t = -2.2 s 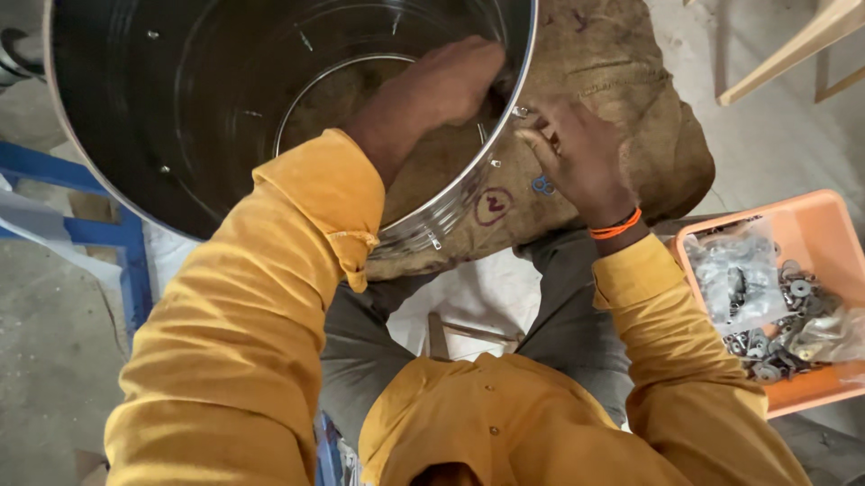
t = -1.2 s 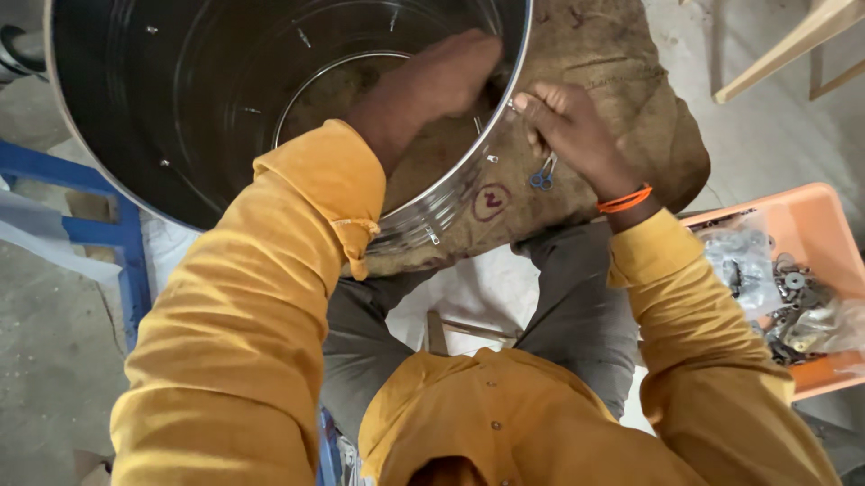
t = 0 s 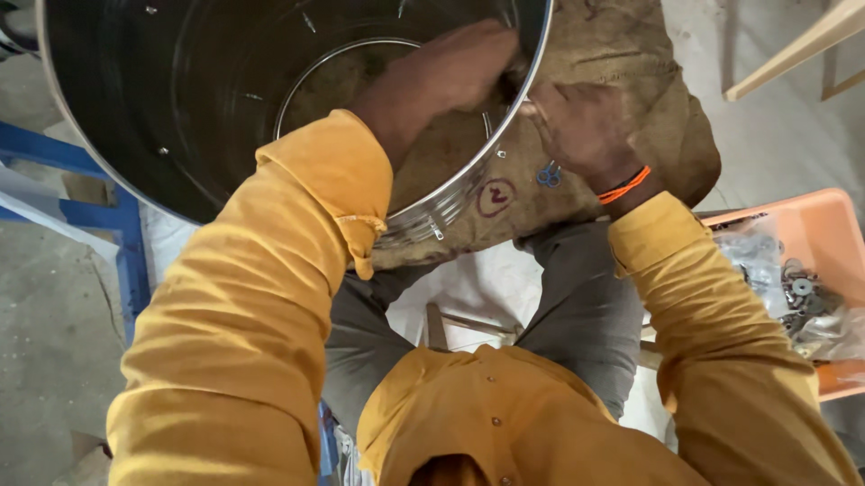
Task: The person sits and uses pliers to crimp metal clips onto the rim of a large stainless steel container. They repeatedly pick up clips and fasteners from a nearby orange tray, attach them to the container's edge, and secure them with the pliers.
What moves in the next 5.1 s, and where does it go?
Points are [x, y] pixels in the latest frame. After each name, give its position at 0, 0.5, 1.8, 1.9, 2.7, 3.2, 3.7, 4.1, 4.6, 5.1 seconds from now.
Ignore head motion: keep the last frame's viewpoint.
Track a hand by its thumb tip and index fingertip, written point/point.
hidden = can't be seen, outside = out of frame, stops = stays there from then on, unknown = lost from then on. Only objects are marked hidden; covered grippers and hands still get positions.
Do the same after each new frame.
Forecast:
large stainless steel drum: [295, 88] [317, 78] [446, 135] [457, 140] [469, 153] [457, 148] [466, 154] [472, 154] stops
left hand: [505, 97]/[508, 70] [491, 53]/[489, 32] [378, 194]/[332, 220] [358, 203]/[323, 219] [339, 212]/[314, 217] [325, 221]/[310, 216] [339, 222]/[326, 217] [345, 225]/[333, 221] [347, 226]/[336, 221] [350, 227]/[343, 224]
right hand: [522, 110]/[534, 96] [547, 135]/[544, 156] [837, 309]/[835, 306] [824, 324]/[823, 319] [737, 331]/[755, 326] [735, 333]/[747, 330] [752, 331]/[768, 326] [860, 341]/[850, 336] [805, 364]/[801, 361] [777, 366]/[790, 362]

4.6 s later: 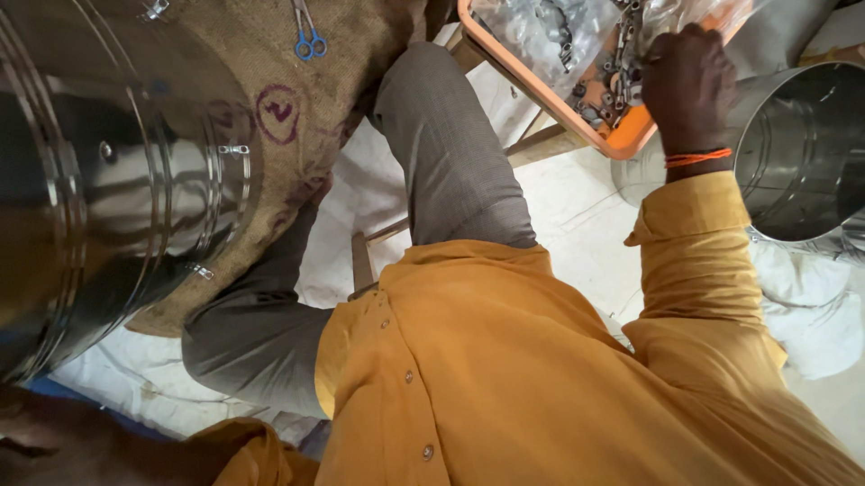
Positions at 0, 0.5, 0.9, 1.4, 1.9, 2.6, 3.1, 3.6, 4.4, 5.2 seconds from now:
large stainless steel drum: [101, 175] [102, 178] [91, 182] [88, 186] outside stops
round metal washer: hidden hidden [631, 63] [615, 74] [509, 127] [341, 223] [327, 231] [312, 223] [297, 230] [295, 227]
metal eye bolt clip: hidden hidden hidden hidden hidden hidden hidden hidden [372, 189] [320, 209]
left hand: [48, 389]/[43, 387] [58, 384]/[51, 384] [84, 366]/[76, 367] [110, 345]/[101, 346] [417, 213]/[402, 184] [349, 222]/[341, 221] [328, 237]/[334, 237] [310, 230]/[336, 222] [293, 237]/[304, 239] [288, 237]/[298, 236]
right hand: [657, 65]/[651, 64] [635, 86]/[644, 72] [645, 61]/[639, 57] [630, 66]/[646, 65] [515, 118]/[525, 113] [596, 58]/[594, 47] [601, 65]/[608, 53] [550, 86]/[557, 73] [354, 164]/[346, 177] [328, 220]/[313, 208]

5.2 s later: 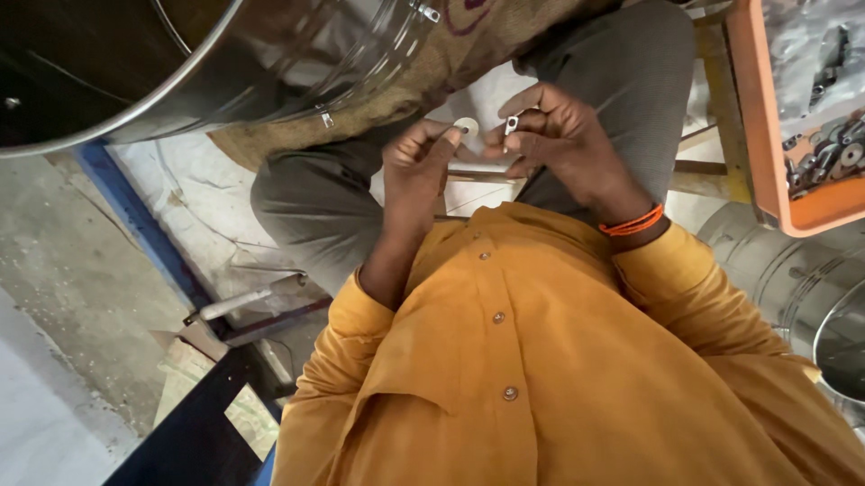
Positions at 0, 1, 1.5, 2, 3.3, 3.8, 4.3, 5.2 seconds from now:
large stainless steel drum: [182, 57] [182, 57] [182, 57] [182, 57] outside outside outside outside
round metal washer: [466, 128] [475, 138] [459, 6] hidden outside outside outside hidden
metal eye bolt clip: [512, 124] [471, 135] [447, 9] hidden outside outside outside outside
left hand: [454, 135]/[462, 139] [476, 147]/[466, 144] [408, 185]/[424, 194] [412, 201]/[417, 179] outside outside outside outside
right hand: [512, 139]/[506, 119] [485, 140]/[490, 135] [479, 15]/[485, 21] outside outside outside outside outside

